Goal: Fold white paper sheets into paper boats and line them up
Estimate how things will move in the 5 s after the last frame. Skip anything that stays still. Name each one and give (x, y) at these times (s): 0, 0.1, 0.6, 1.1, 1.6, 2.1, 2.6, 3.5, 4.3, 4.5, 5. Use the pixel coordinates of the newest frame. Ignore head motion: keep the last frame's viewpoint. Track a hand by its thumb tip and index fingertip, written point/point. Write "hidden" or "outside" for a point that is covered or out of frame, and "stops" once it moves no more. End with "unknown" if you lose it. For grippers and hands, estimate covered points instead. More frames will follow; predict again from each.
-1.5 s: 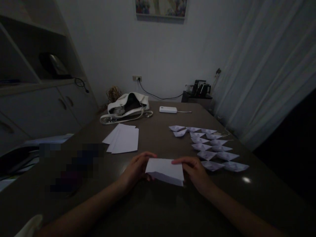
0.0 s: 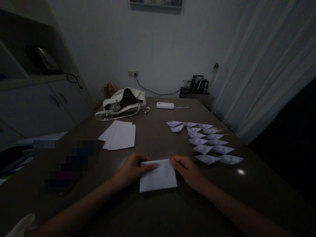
white folded paper sheet: (159, 176) (159, 176) (160, 185) (157, 179) (162, 181) (161, 180) (158, 178) (156, 180) (155, 175) (151, 177) (156, 178)
left hand: (158, 165)/(153, 167) (158, 166)/(153, 169) (161, 170)/(157, 177) (157, 164)/(153, 172) (156, 167)/(150, 177) (149, 170)/(146, 176) (149, 167)/(146, 171) (152, 169)/(151, 168) (151, 160)/(149, 161) (154, 157)/(149, 156) (162, 167)/(161, 171)
right hand: (169, 158)/(172, 170) (169, 158)/(173, 170) (160, 171)/(161, 172) (168, 159)/(167, 162) (166, 165)/(172, 173) (168, 169)/(162, 161) (169, 180)/(165, 163) (165, 187)/(154, 166) (165, 171)/(168, 170) (168, 168)/(159, 164) (162, 167)/(165, 172)

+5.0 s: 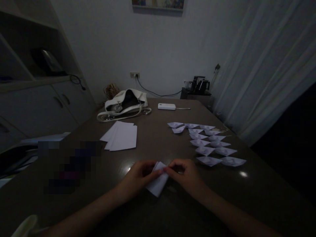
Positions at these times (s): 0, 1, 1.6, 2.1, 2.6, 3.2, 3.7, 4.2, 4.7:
white folded paper sheet: (158, 180) (159, 177) (158, 172) (156, 168) (160, 161) (161, 174) (161, 176) stops
left hand: (163, 168)/(163, 173) (163, 169)/(164, 167) (160, 165)/(157, 176) (160, 161)/(157, 172) (156, 157)/(155, 164) (162, 170)/(158, 176) (164, 171)/(162, 168) (162, 169)/(164, 161) (157, 166)/(156, 168)
right hand: (164, 168)/(166, 174) (164, 167)/(165, 168) (162, 168)/(166, 180) (160, 173)/(161, 189) (165, 166)/(167, 166) (160, 180)/(166, 160) (161, 179)/(162, 164) (161, 174)/(166, 171) (176, 172)/(168, 168)

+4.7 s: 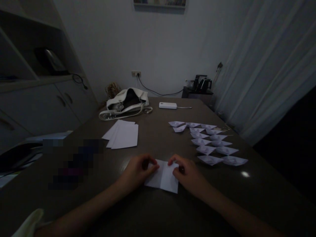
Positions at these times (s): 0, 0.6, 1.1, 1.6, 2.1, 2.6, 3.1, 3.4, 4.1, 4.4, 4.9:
left hand: (157, 164)/(157, 166) (153, 173)/(158, 174) (158, 179)/(161, 183) (160, 184)/(163, 186) (160, 183)/(161, 186) (160, 182)/(160, 186) (160, 183)/(161, 186) (159, 183)/(161, 186) (157, 176)/(160, 181) (159, 173)/(161, 176) (151, 180)/(157, 179)
right hand: (176, 171)/(169, 167) (173, 176)/(161, 169) (173, 177)/(160, 168) (172, 176)/(160, 167) (173, 177)/(160, 169) (173, 176)/(161, 169) (173, 178)/(162, 168) (172, 177)/(162, 168) (170, 176)/(160, 169) (172, 177)/(162, 171) (173, 178)/(159, 168)

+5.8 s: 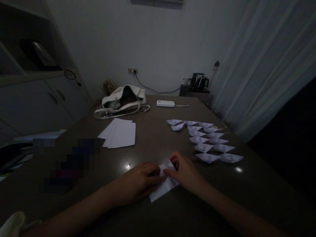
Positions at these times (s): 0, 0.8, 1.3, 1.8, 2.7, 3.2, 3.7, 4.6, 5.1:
left hand: (157, 187)/(168, 181) (154, 186)/(164, 185) (153, 186)/(165, 184) (155, 185)/(165, 183) (155, 185)/(165, 183) (154, 185)/(165, 185) (153, 185)/(164, 186) (161, 204)/(163, 188) (148, 203)/(162, 189)
right hand: (166, 171)/(169, 161) (165, 184)/(165, 183) (165, 185)/(165, 184) (167, 180)/(164, 183) (176, 183)/(179, 181) (169, 178)/(171, 175) (166, 174)/(168, 173) (176, 196)/(170, 181) (176, 199)/(165, 184)

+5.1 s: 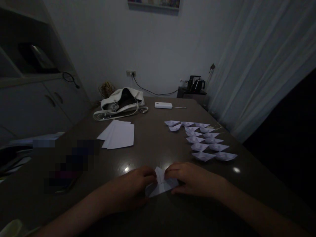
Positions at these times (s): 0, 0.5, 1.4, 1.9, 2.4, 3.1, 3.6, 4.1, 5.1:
white folded paper sheet: (161, 182) (161, 182) (159, 183) (160, 182) (159, 179) (161, 179) (161, 175) (162, 174) (164, 176)
left hand: (147, 200)/(160, 187) (156, 190)/(157, 193) (155, 181)/(156, 185) (141, 192)/(145, 199) (151, 182)/(153, 173) (152, 184)/(156, 189) (152, 178)/(151, 178) (157, 186)/(161, 187) (158, 183)/(160, 178)
right hand: (174, 196)/(163, 182) (168, 189)/(167, 186) (164, 179)/(161, 183) (185, 183)/(174, 184) (168, 183)/(164, 172) (169, 184)/(168, 188) (169, 180)/(167, 172) (167, 184)/(164, 185) (181, 182)/(179, 183)

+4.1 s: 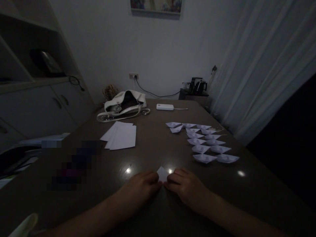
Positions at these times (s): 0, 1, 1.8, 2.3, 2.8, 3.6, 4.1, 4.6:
white folded paper sheet: (162, 176) (165, 177) (161, 165) (160, 166) (161, 164) (167, 170) (165, 162) (165, 173)
left hand: (158, 187)/(161, 189) (159, 184)/(161, 179) (162, 166)/(163, 164) (162, 166)/(162, 163) (161, 164)/(160, 161) (163, 168)/(165, 169) (164, 165)/(161, 167) (161, 167)/(162, 167)
right hand: (168, 186)/(165, 187) (182, 184)/(180, 185) (160, 163)/(160, 165) (162, 163)/(161, 162) (163, 164)/(165, 159) (162, 169)/(165, 155) (166, 160)/(164, 162) (163, 165)/(165, 170)

